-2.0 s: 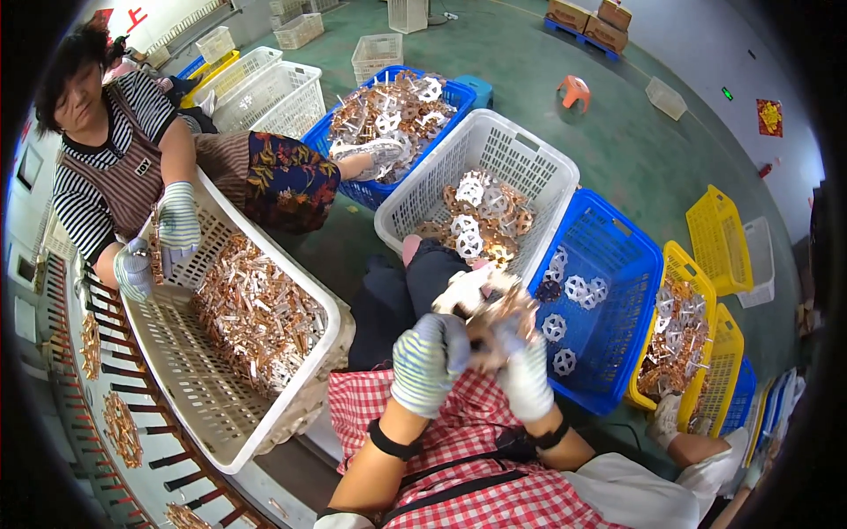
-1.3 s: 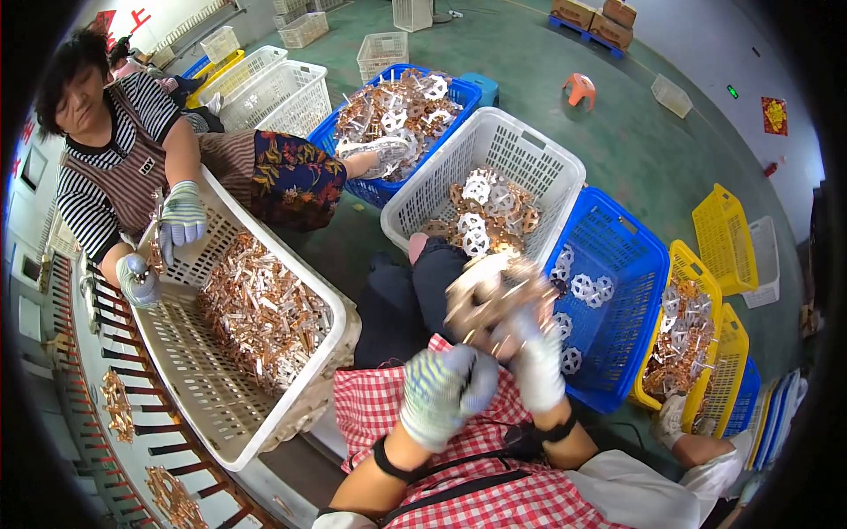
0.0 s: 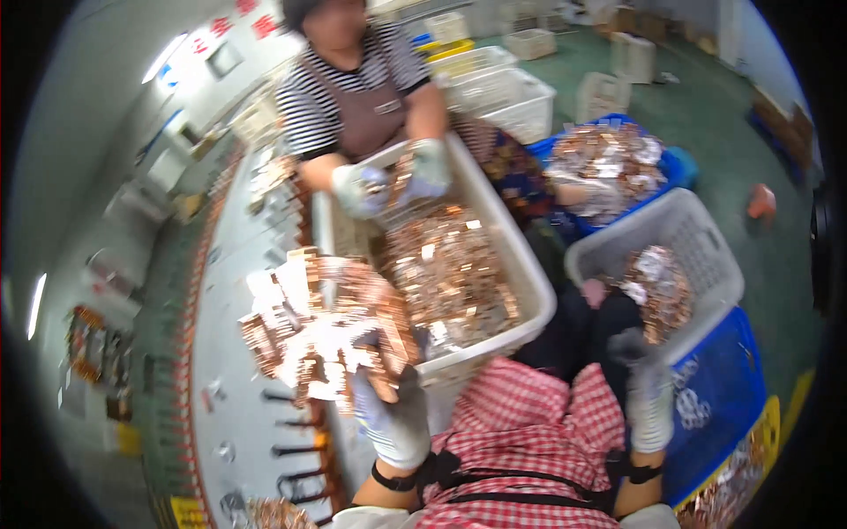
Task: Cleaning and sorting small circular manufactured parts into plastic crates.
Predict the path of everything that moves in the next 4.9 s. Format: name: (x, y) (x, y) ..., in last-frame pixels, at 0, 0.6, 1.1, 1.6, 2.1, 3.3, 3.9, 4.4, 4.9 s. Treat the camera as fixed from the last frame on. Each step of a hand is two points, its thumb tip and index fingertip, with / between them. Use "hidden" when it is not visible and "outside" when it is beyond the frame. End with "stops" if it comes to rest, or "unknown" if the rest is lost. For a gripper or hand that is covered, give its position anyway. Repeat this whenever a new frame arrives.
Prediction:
round copper-plated molded frame: (328, 325) (645, 358) (637, 366) (635, 383) (642, 378) (688, 363) (655, 394) (683, 366) (619, 401)
left hand: (370, 370)/(371, 340) (593, 354)/(596, 335) (603, 357)/(599, 321) (627, 345)/(618, 348) (618, 330)/(608, 331) (611, 380)/(608, 377) (621, 368)/(613, 374) (456, 299)/(444, 279) (577, 373)/(588, 337)
right hand: (649, 364)/(632, 335) (663, 375)/(651, 356) (623, 390)/(634, 372) (602, 397)/(622, 373) (618, 400)/(631, 380) (661, 388)/(673, 383) (638, 416)/(650, 399) (676, 393)/(695, 371) (633, 399)/(616, 388)

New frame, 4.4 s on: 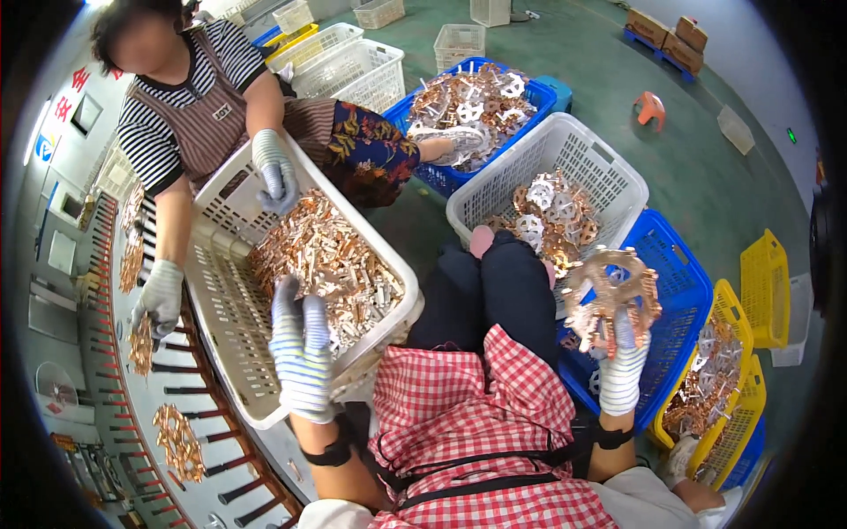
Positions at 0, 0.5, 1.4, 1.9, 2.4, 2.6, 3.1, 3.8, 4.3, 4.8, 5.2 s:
round copper-plated molded frame: (610, 300) (530, 368) (534, 343) (578, 305) (554, 321) (553, 325) (538, 339) (537, 333) (595, 255) hidden hidden
round copper-plated molded frame: hidden hidden hidden hidden hidden hidden (126, 268) (126, 268) (126, 268) (126, 268) (110, 327)
left hand: (313, 303)/(298, 283) (479, 345)/(479, 301) (486, 306)/(484, 307) (493, 312)/(500, 325) (507, 318)/(505, 319) (512, 314)/(509, 314) (517, 306)/(505, 309) (547, 332)/(533, 325) (277, 286)/(306, 277) (152, 351)/(170, 329) (143, 365)/(143, 336)
right hand: (612, 326)/(627, 298) (561, 350)/(538, 342) (545, 358)/(551, 340) (583, 320)/(588, 300) (572, 330)/(569, 324) (563, 336)/(563, 324) (538, 348)/(544, 328) (543, 351)/(546, 329) (623, 259)/(611, 249) (625, 242)/(602, 225) (585, 272)/(567, 261)

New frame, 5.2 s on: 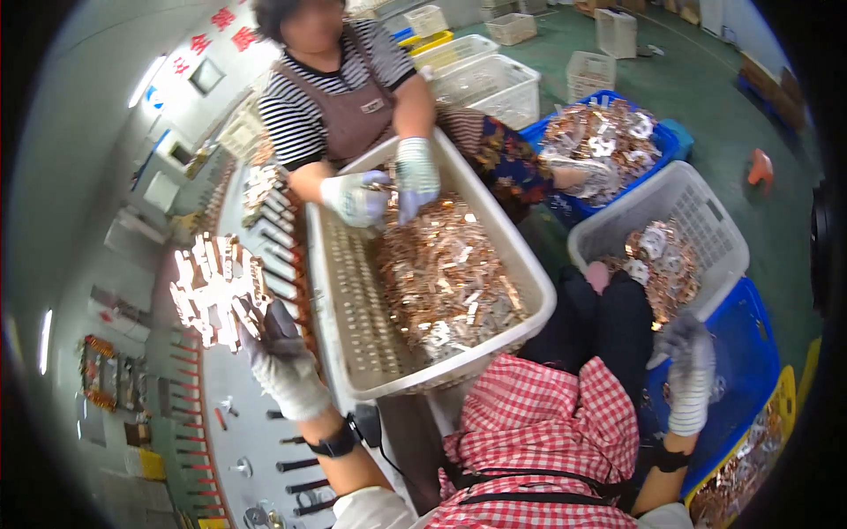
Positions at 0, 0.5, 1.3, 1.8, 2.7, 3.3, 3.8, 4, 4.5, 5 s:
round copper-plated molded frame: (218, 291) (638, 343) (622, 385) (645, 352) (627, 366) (613, 368) (666, 362) (653, 371) (645, 389) (696, 362)
left hand: (244, 333)/(251, 305) (591, 367)/(597, 332) (614, 335)/(606, 331) (626, 356)/(630, 356) (604, 324)/(598, 319) (576, 317)/(575, 329) (618, 352)/(616, 338) (620, 352)/(616, 352) (618, 351)/(613, 363) (470, 316)/(472, 309)
right hand: (688, 333)/(675, 319) (662, 366)/(661, 339) (604, 393)/(621, 366) (637, 373)/(642, 362) (624, 385)/(633, 358) (623, 384)/(631, 351) (658, 382)/(666, 372) (658, 390)/(664, 372) (635, 401)/(649, 389) (685, 386)/(697, 376)

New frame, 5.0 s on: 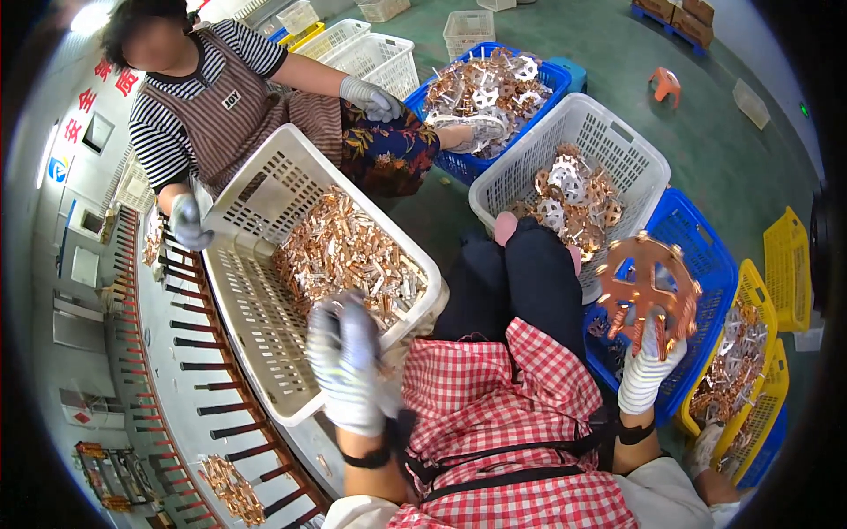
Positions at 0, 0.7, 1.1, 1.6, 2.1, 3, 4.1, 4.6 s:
round copper-plated molded frame: (647, 295) (542, 322) (575, 308) (585, 307) (610, 293) (618, 295) (618, 272) hidden
left hand: (357, 313)/(362, 304) (501, 310)/(504, 296) (533, 309)/(515, 287) (527, 307)/(522, 305) (536, 303)/(540, 325) (549, 332)/(549, 322) (542, 356)/(531, 362) (211, 346)/(242, 311)
right hand: (643, 322)/(653, 309) (650, 318)/(592, 290) (588, 329)/(583, 316) (597, 321)/(598, 300) (602, 317)/(610, 311) (624, 307)/(620, 307) (626, 293)/(628, 275) (656, 220)/(649, 197)

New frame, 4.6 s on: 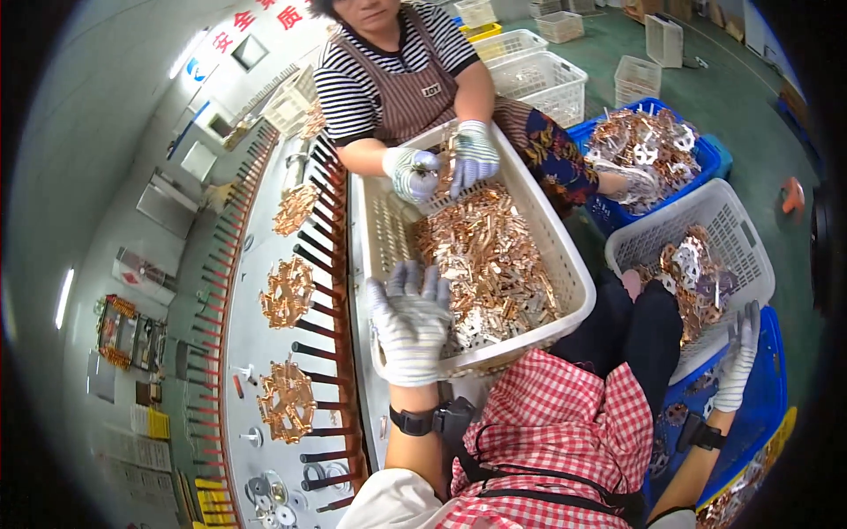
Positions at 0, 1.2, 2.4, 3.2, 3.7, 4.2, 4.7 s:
round copper-plated molded frame: (286, 292) (658, 375) (706, 361) (677, 385) (706, 379) (751, 358) (657, 390)
left hand: (367, 281)/(404, 262) (627, 347)/(632, 329) (648, 340)/(651, 345) (652, 331)/(652, 332) (658, 346)/(658, 344) (614, 359)/(617, 347) (562, 318)/(567, 284)
right hand: (749, 327)/(752, 306) (692, 374)/(691, 343) (687, 380)/(691, 367) (654, 402)/(673, 380) (680, 401)/(689, 394) (703, 399)/(732, 383) (669, 393)/(662, 381)

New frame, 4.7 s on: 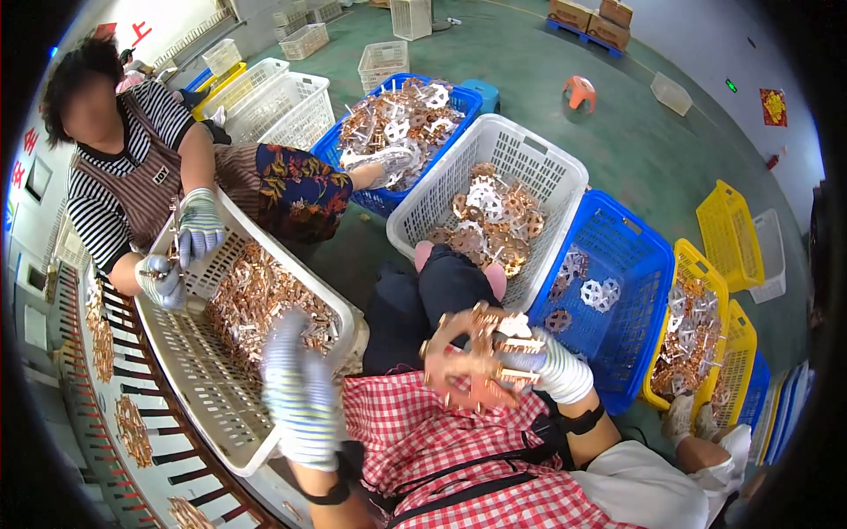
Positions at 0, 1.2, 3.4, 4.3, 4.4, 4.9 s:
round copper-plated molded frame: (479, 360) (532, 289) (521, 260) hidden hidden hidden
left hand: (321, 357)/(304, 323) (439, 327)/(451, 343) (228, 355)/(249, 333) (216, 382)/(234, 363) stops
right hand: (503, 347)/(490, 339) (527, 312)/(532, 300) (559, 259)/(546, 253) (476, 303)/(463, 301) stops

